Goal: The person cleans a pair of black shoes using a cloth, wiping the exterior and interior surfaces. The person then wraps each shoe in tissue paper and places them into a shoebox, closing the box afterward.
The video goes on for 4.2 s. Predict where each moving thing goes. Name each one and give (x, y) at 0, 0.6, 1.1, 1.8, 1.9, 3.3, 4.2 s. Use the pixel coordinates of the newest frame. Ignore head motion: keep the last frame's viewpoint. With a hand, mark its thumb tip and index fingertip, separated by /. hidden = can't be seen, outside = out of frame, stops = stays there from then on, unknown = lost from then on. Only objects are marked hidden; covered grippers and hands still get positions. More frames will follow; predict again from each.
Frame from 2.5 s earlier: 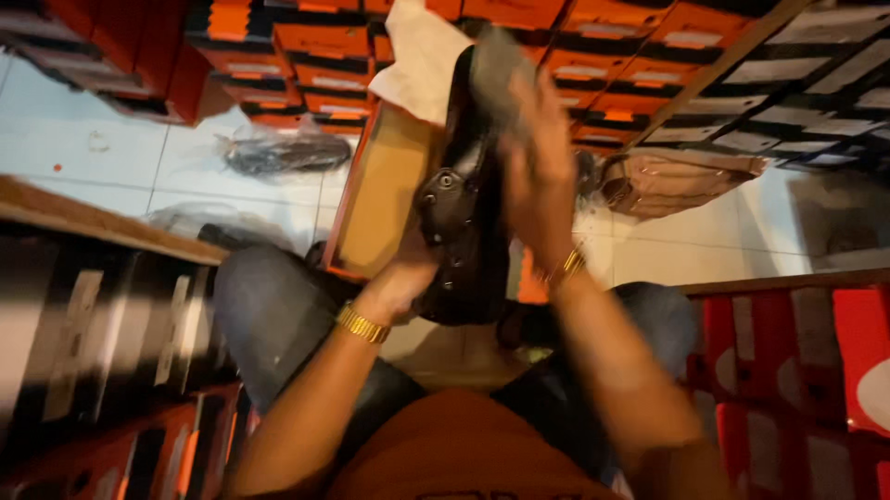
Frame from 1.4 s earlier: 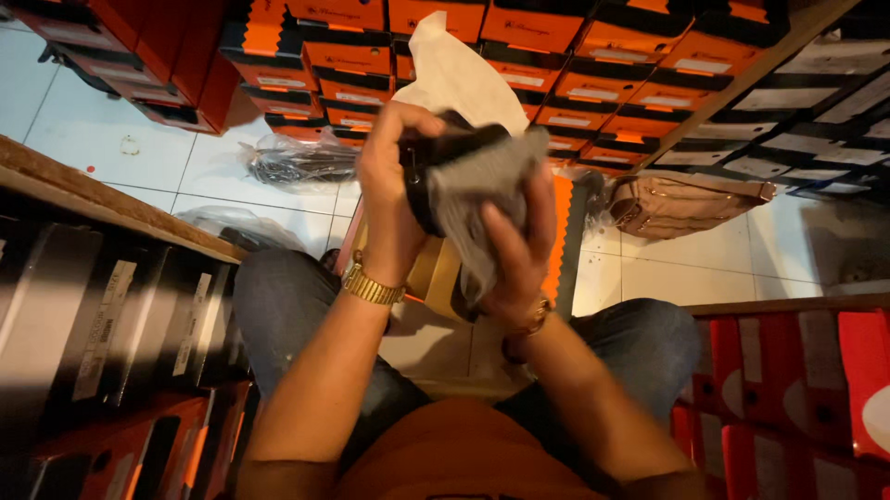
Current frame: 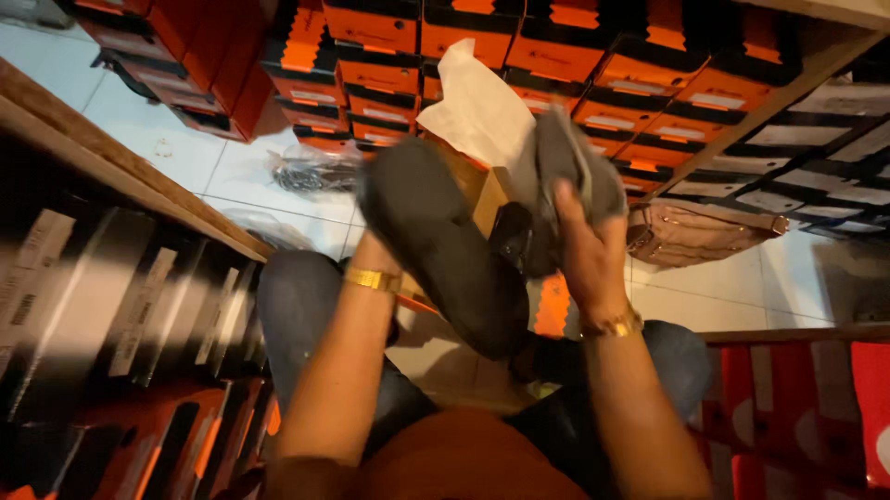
black leather shoe: (442, 247) (400, 190) (418, 172) (476, 232) (484, 217) (541, 228) (614, 183)
grey cleaning cloth: (574, 174) (488, 252) (540, 170) (523, 243) (528, 247) (581, 184) (565, 274)
left hand: (456, 125)/(433, 122) (434, 172)/(436, 143) (401, 156)/(369, 122) (459, 216)/(427, 206) (452, 213)/(410, 214) (519, 213)/(514, 209) (589, 182)/(584, 157)
right hand: (550, 193)/(554, 173) (482, 332)/(495, 253) (557, 217)/(551, 174) (514, 214)/(524, 218) (521, 224)/(525, 234) (580, 231)/(576, 189) (603, 236)/(595, 231)

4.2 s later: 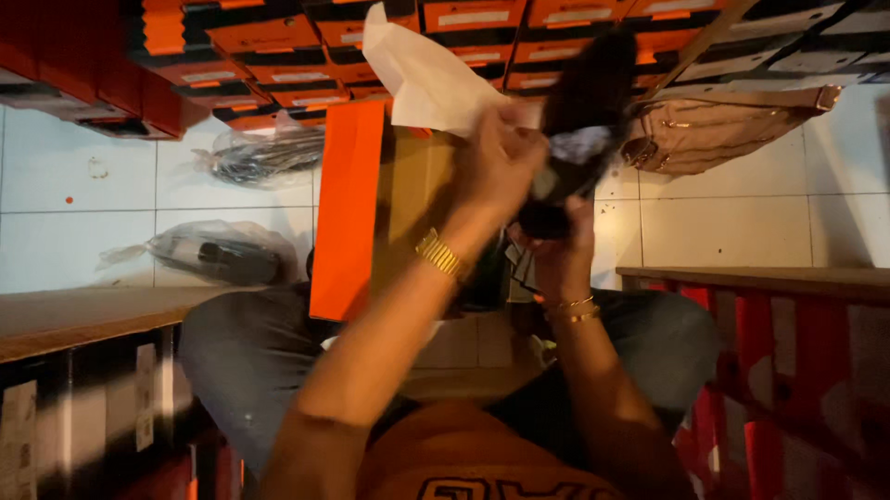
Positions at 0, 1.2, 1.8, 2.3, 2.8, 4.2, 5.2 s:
black leather shoe: (577, 132) (584, 136) (554, 129) (533, 131) (473, 258) hidden hidden
white tissue paper wrap: (424, 81) (342, 136) (345, 125) (354, 121) (295, 166) (450, 161) (564, 212)
left hand: (537, 148)/(525, 114) (224, 147)/(200, 119) (492, 124)/(444, 66) (427, 80)/(417, 71) (401, 182)/(402, 176) (529, 359)/(518, 360) (417, 213)/(340, 166)
right hand: (569, 207)/(564, 195) (602, 219)/(578, 194) (582, 214)/(554, 197) (590, 221)/(550, 205) (555, 314)/(516, 274) (536, 272)/(542, 275) (520, 287)/(504, 278)

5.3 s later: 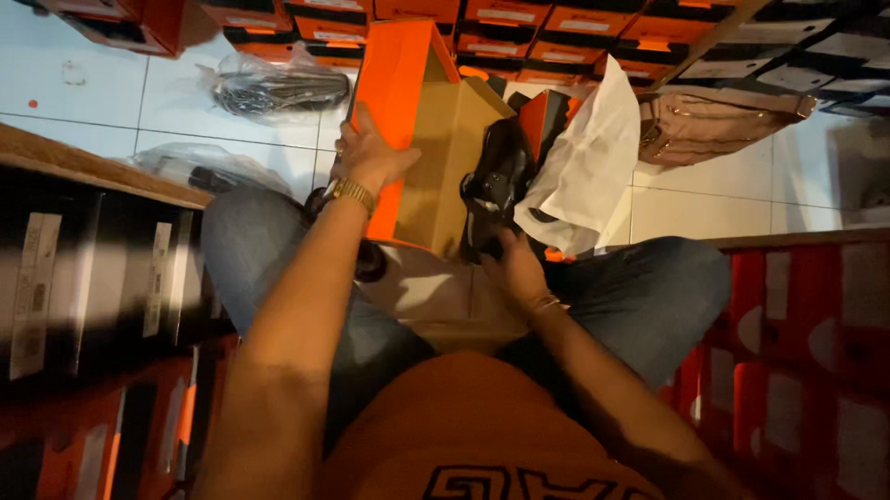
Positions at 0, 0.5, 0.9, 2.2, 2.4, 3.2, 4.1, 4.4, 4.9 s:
black leather shoe: (494, 187) (470, 169) (700, 66) (454, 155) (440, 154) (420, 167) (402, 173) stops
white tissue paper wrap: (584, 167) (584, 167) (584, 167) (584, 167) (584, 167) (601, 136) (609, 157) (621, 153) (542, 132)
orange and black shoebox: (421, 139) (382, 116) (430, 98) (452, 154) (447, 173) stops
left hand: (420, 160)/(363, 114) (373, 95)/(345, 78) (325, 80)/(336, 82) (420, 199)/(417, 203) (409, 149)/(406, 162) (431, 182)/(395, 167) (467, 185)/(435, 151) (485, 187)/(454, 157) (550, 174)/(553, 166)
right hand: (485, 259)/(489, 236) (494, 233)/(496, 224) (805, 139)/(777, 65) (485, 243)/(499, 221) (453, 254)/(462, 220) (553, 181)/(610, 197) (583, 178)/(613, 192) (661, 156)/(664, 164) (596, 247)/(611, 186)

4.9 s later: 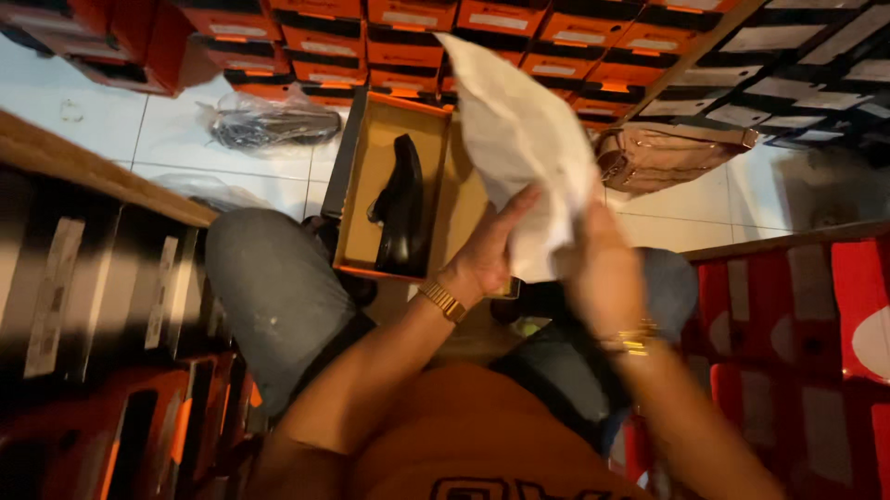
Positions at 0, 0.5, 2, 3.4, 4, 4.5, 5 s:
black leather shoe: (400, 206) (400, 206) (400, 206) (432, 170) (477, 181) (524, 169) (526, 194)
white tissue paper wrap: (526, 153) (402, 183) (465, 169) (360, 122) (360, 100) (374, 106) (386, 125)
left hand: (534, 189)/(536, 185) (461, 224)/(398, 208) (472, 250)/(439, 218) (374, 181)/(345, 157) (360, 177)/(355, 162) (366, 184)/(366, 172) (364, 197)/(370, 201)
right hand: (578, 254)/(588, 199) (466, 278)/(442, 251) (492, 250)/(493, 239) (407, 227)/(419, 194) (525, 216)/(515, 192) (579, 211)/(563, 178) (593, 223)/(566, 195)

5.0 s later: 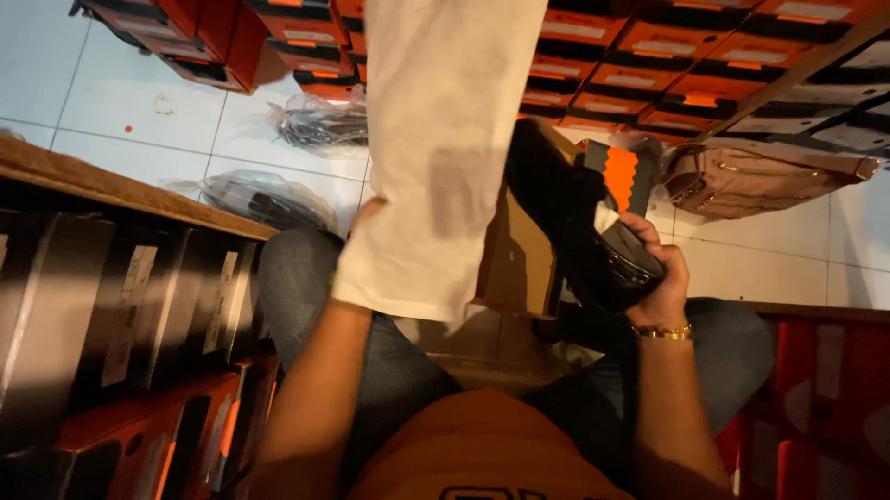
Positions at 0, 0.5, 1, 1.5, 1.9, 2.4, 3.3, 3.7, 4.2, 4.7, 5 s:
black leather shoe: (584, 219) (614, 217) (560, 288) (534, 228) (500, 208) (470, 201) (473, 227) (474, 210) (474, 210) hidden hidden
white tissue paper wrap: (438, 153) (473, 157) (462, 162) (474, 175) (439, 171) (437, 186) (423, 194) (428, 203) (435, 194) hidden hidden
orange and black shoebox: (512, 250) (512, 250) (512, 250) (512, 250) (512, 250) (512, 250) (512, 250) (512, 250) (494, 190) (448, 156) (467, 156)
left hand: (412, 216)/(418, 218) (437, 220)/(432, 185) (437, 219)/(416, 177) (453, 227)/(430, 191) (435, 237)/(395, 189) (451, 252)/(424, 211) (464, 264)/(416, 224) (455, 260)/(406, 253) (441, 225)/(427, 238) (430, 178)/(418, 196) (447, 201)/(432, 210)
right hand: (657, 262)/(629, 226) (690, 251)/(656, 219) (616, 254)/(581, 254) (575, 203)/(576, 194) (509, 177)/(568, 169) (455, 236)/(496, 197) (448, 173)/(448, 156) (566, 227)/(579, 230) (578, 275)/(587, 290) (445, 297)/(439, 242) (487, 259)/(520, 218)

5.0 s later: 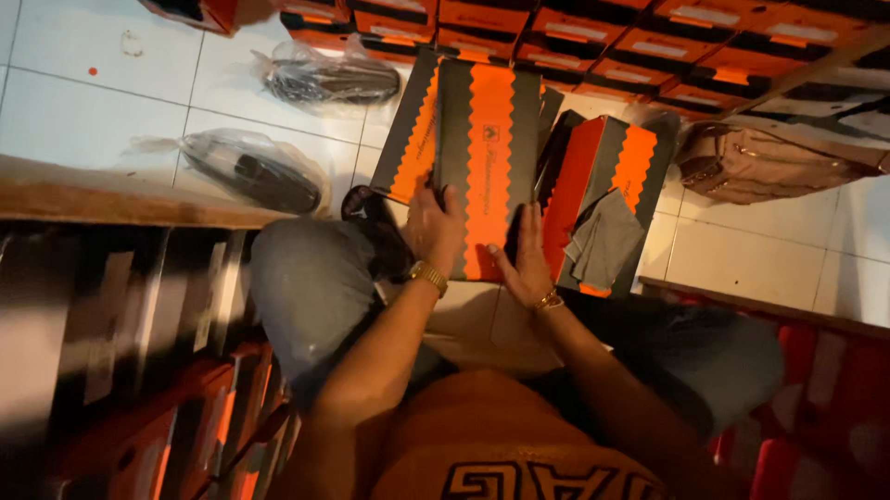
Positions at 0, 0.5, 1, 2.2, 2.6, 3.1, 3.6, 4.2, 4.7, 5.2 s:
orange and black shoebox: (485, 169) (470, 134) (502, 31) (493, 306) outside outside outside hidden hidden hidden
orange and black shoebox: (548, 118) (548, 118) (548, 118) (548, 118) (548, 118) (548, 118) (548, 118) (548, 118) (477, 175) (460, 164)
left hand: (450, 188)/(434, 195) (455, 156)/(417, 119) (464, 114)/(453, 70) (412, 249)/(412, 239) (246, 146)/(267, 127) (226, 27)/(219, 77) outside outside (462, 167)/(438, 170) (437, 164)/(416, 177)
right hand: (490, 251)/(527, 209) (503, 237)/(531, 205) (501, 241)/(525, 205) (460, 233)/(501, 191) (414, 188)/(448, 76) (572, 231)/(576, 196) (549, 241)/(551, 206) (540, 254)/(546, 221) (539, 243)/(552, 204) (681, 207)/(675, 238)

